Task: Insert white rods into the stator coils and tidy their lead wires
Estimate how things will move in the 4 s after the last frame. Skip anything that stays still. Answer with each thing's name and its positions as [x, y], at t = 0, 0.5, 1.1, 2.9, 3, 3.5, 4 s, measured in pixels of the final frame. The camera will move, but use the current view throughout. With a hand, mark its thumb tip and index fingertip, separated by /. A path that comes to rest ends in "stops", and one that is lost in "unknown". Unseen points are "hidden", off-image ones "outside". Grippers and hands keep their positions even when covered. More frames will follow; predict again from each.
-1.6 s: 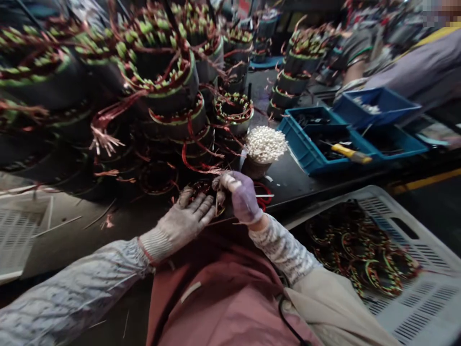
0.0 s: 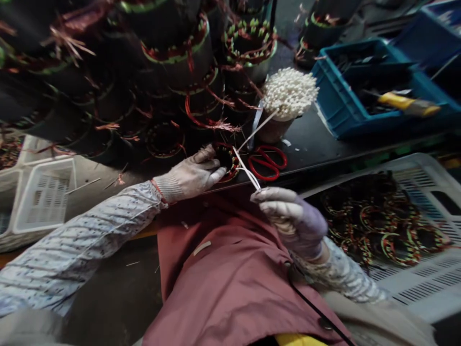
small copper-wound stator coil: [220, 162] [226, 165] [225, 165] [222, 162] [223, 161] [214, 170] [214, 171]
red-handled scissors: [266, 160] [266, 160] [266, 160] [266, 160] [263, 160] [271, 213] [265, 205]
thin white rod: [256, 131] [249, 126] [249, 125] [246, 128] [245, 127] [235, 133] [236, 134]
thin white rod: [251, 177] [273, 152] [273, 151] [271, 158] [271, 155] [261, 157] [261, 159]
thin white rod: [245, 168] [242, 204] [228, 182] hidden [244, 179] [239, 190] [236, 172]
left hand: [216, 179]/[228, 173] [227, 188]/[235, 170] [227, 184]/[229, 160] [218, 185]/[224, 170] [219, 186]/[225, 173] [215, 194]/[219, 180] [214, 193]/[219, 181]
right hand: [266, 211]/[261, 209] [260, 242]/[250, 237] [232, 207]/[224, 204] [292, 150]/[282, 144] [278, 162]/[277, 151] [265, 205]/[257, 187] [255, 197]/[250, 179]

